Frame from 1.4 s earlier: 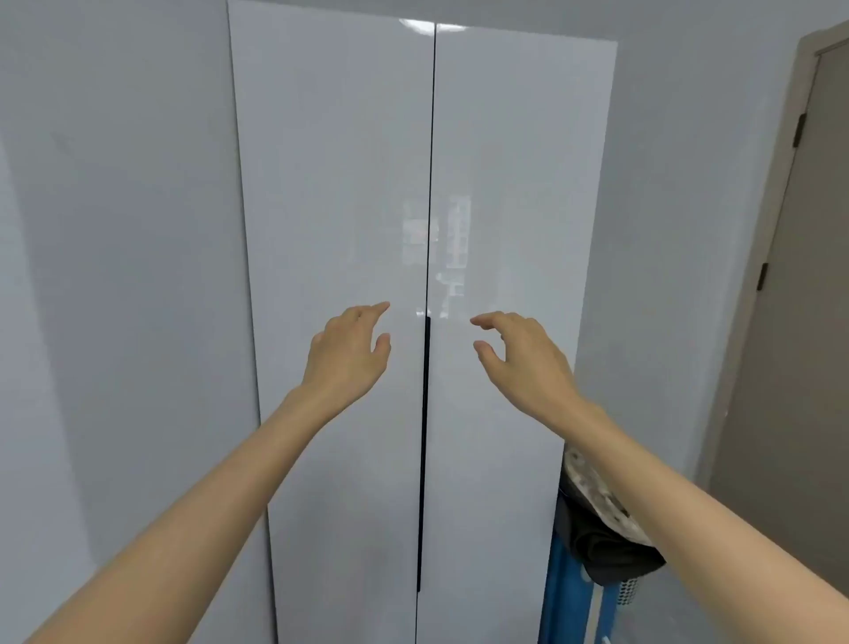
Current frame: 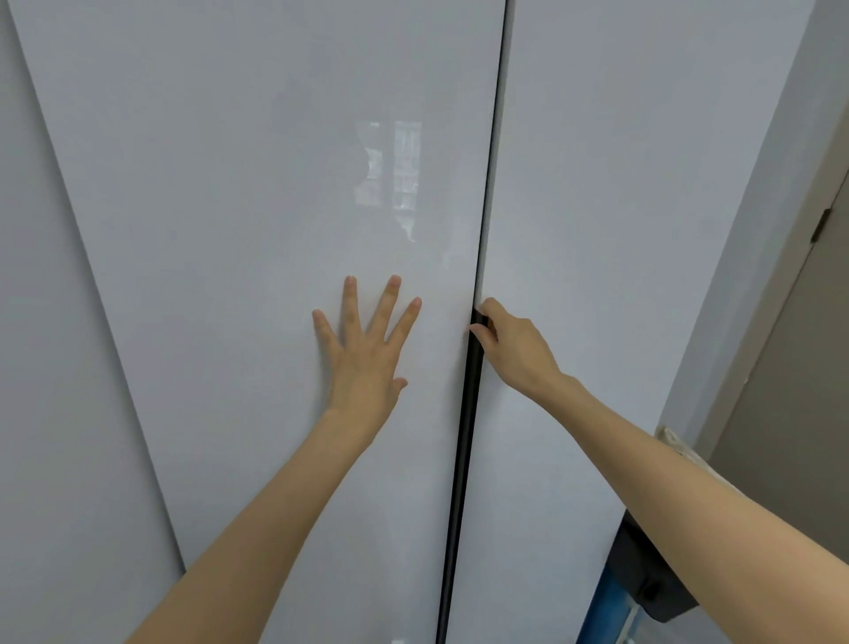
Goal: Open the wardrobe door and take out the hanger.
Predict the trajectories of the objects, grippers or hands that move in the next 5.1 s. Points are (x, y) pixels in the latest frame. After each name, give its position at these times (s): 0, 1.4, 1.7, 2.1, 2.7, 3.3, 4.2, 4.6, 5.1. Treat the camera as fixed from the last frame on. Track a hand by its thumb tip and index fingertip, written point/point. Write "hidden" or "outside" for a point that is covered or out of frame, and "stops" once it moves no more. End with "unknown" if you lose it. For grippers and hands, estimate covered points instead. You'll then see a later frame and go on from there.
white wardrobe door with black handle: (597, 312) (685, 403) (696, 400) (681, 396) (719, 382) stops
plain white wardrobe door: (292, 312) (292, 312) (292, 312) (292, 312) (292, 312) (292, 312) (304, 364) (300, 401) (205, 451)
left hand: (410, 373)/(412, 293) outside outside outside (633, 496)/(588, 452) (425, 443)/(379, 376) (486, 441)/(413, 380) (495, 543)/(411, 470) outside
right hand: (478, 324)/(484, 326) outside outside outside outside (482, 355)/(491, 321) (459, 339)/(477, 333) (484, 397)/(499, 402) outside/(334, 614)

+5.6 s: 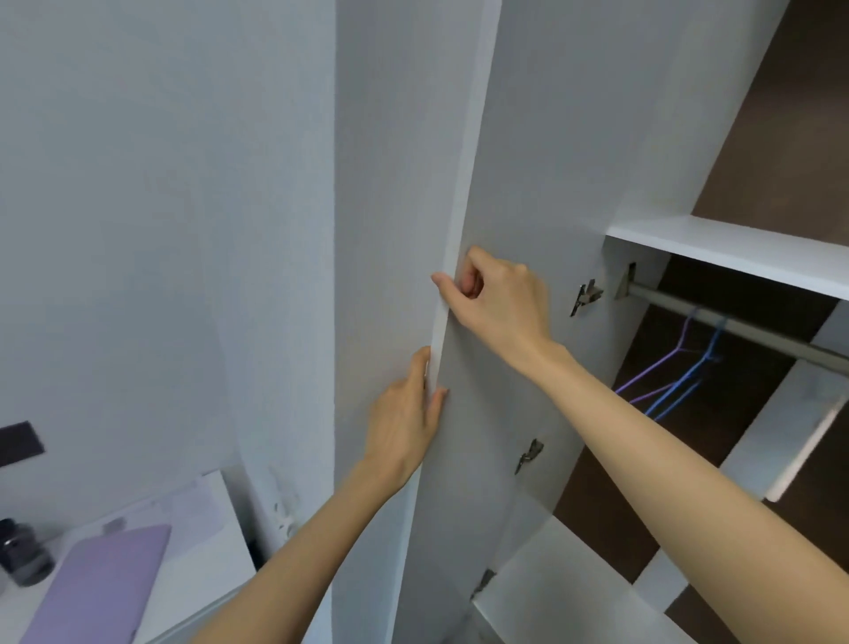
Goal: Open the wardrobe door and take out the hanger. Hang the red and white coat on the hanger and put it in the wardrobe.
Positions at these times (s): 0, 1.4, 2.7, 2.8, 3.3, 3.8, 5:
plain white wardrobe door: (517, 319) (480, 308) stops
blue hanger: (690, 377) (690, 377) (692, 376) (694, 381) (709, 505) outside hidden
left hand: (444, 382)/(430, 351) (605, 421)/(608, 394) (677, 405)/(680, 396) (680, 402)/(680, 400) (649, 456)/(661, 426) outside unknown
right hand: (439, 274)/(471, 292) (685, 424)/(688, 418) (702, 360)/(717, 346) (707, 367)/(721, 353) (727, 467)/(734, 450) outside unknown

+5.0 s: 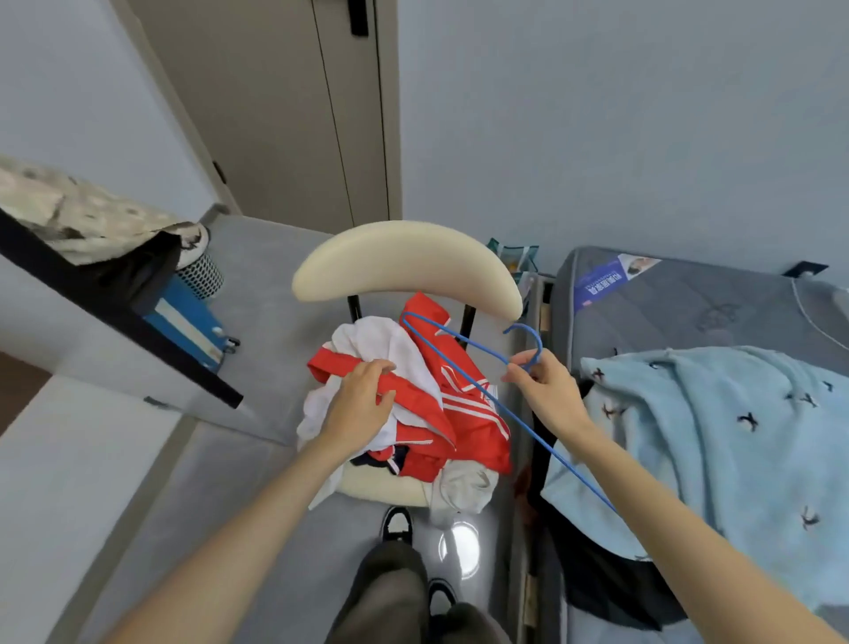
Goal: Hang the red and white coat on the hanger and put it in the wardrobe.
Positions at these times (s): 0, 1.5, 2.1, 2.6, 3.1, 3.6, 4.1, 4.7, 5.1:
blue hanger: (504, 392) (445, 364) (322, 307) outside (113, 458) outside (67, 499) hidden outside
red and white jacket: (411, 398) (376, 359) outside hidden hidden hidden outside hidden hidden
left hand: (389, 391)/(391, 367) (331, 267)/(327, 254) (187, 394)/(48, 286) outside unknown
right hand: (509, 366)/(509, 369) (385, 322)/(397, 313) (297, 265)/(308, 290) outside (45, 412)/(85, 442) outside (32, 463)/(52, 467) unknown

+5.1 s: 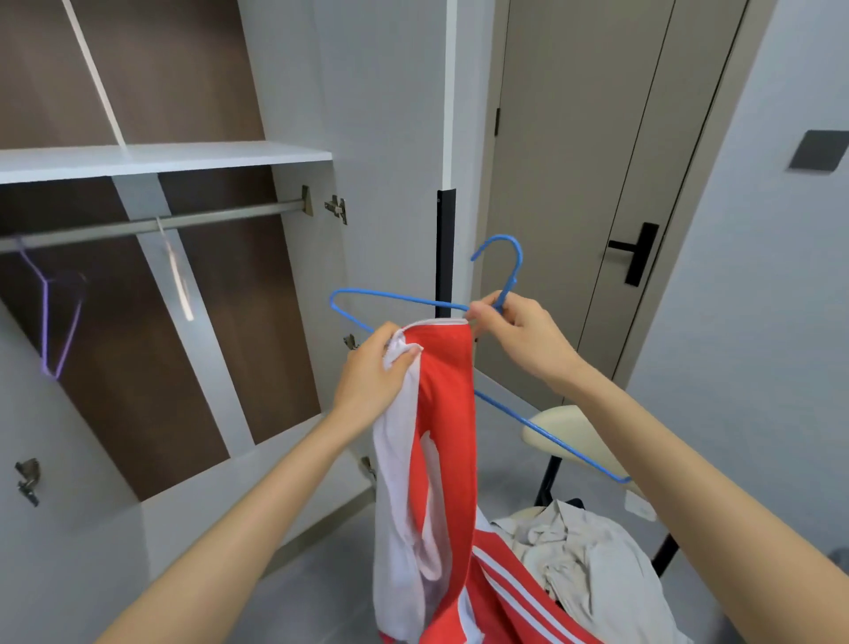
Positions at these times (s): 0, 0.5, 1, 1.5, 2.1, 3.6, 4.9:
blue hanger: (480, 345) (552, 424) (543, 464) (510, 460) (508, 397) (344, 317) (369, 387)
red and white jacket: (438, 491) (402, 511) (428, 499) (450, 495) (452, 422) (273, 442) (359, 467)
left hand: (415, 342)/(398, 352) (369, 366)/(369, 372) (406, 367)/(409, 371) (447, 350)/(459, 352) (425, 387)/(420, 374) (248, 305)/(262, 292) (295, 377)/(303, 370)
right hand: (475, 305)/(470, 324) (560, 372)/(563, 393) (547, 415)/(550, 434) (512, 401)/(513, 412) (521, 318)/(516, 346) (363, 458)/(372, 443) (466, 346)/(463, 353)

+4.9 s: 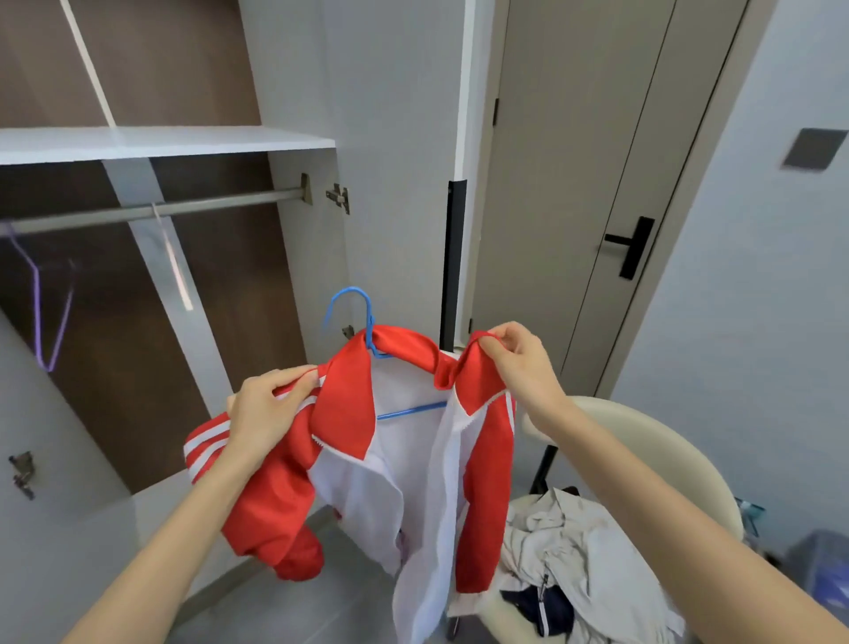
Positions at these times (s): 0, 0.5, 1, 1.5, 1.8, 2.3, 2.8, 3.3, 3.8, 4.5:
blue hanger: (385, 378) (455, 409) (472, 407) (484, 412) (490, 406) (505, 428) (530, 444) (534, 467) (532, 440) (622, 444)
red and white jacket: (378, 458) (424, 474) (465, 478) (472, 505) (472, 499) (480, 501) (508, 522) (512, 555) (505, 536) (596, 517)
left hand: (311, 368)/(318, 361) (388, 393)/(393, 388) (407, 399)/(410, 392) (423, 400)/(429, 389) (428, 395)/(435, 387) (441, 391)/(449, 390) (467, 411)/(476, 405) (468, 423)/(478, 417) (463, 406)/(473, 398) (576, 394)/(573, 393)
right hand: (483, 339)/(482, 345) (568, 361)/(544, 368) (591, 385)/(585, 395) (604, 425)/(601, 413) (543, 430)/(560, 416) (582, 380)/(577, 385) (574, 405)/(570, 428) (588, 440)/(598, 464) (625, 464)/(614, 482) (722, 445)/(722, 490)

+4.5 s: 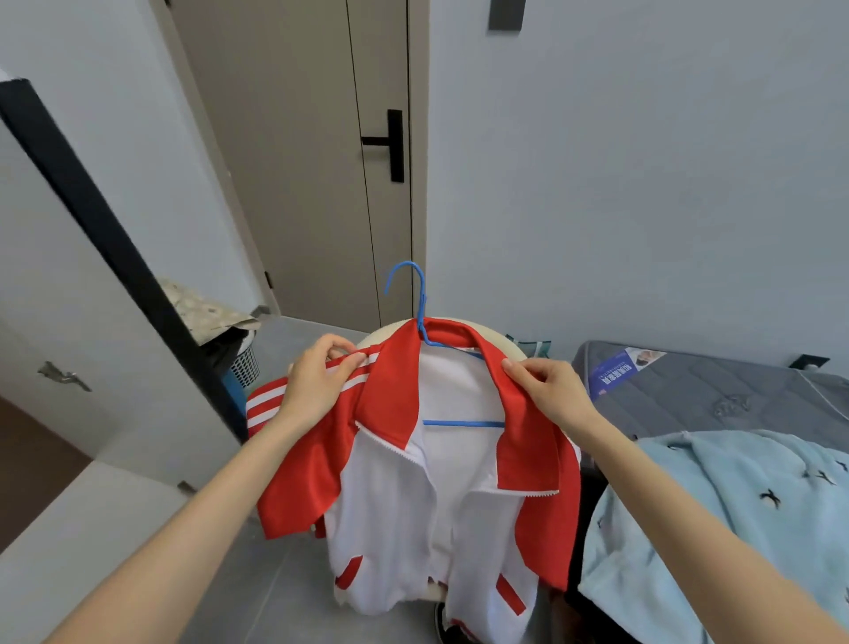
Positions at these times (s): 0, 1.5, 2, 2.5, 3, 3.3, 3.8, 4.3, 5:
blue hanger: (431, 372) (436, 365) (432, 393) stops
red and white jacket: (424, 471) (438, 433) (431, 469) (435, 477) (435, 479) (435, 478) (433, 477) (429, 474) (428, 482)
left hand: (362, 353)/(357, 353) (394, 340)/(393, 330) (396, 403)/(400, 392) (414, 531)/(416, 520) (423, 567)/(416, 556) (420, 557)/(413, 551) (423, 470)/(426, 460) (410, 533)/(409, 519) (412, 536)/(417, 531)
right hand: (505, 355)/(518, 387) (471, 343)/(473, 335) (469, 410)/(472, 401) (465, 541)/(467, 531) (448, 563)/(461, 556) (460, 561)/(461, 565) (446, 481)/(443, 475) (423, 530)/(437, 507) (430, 510)/(429, 535)

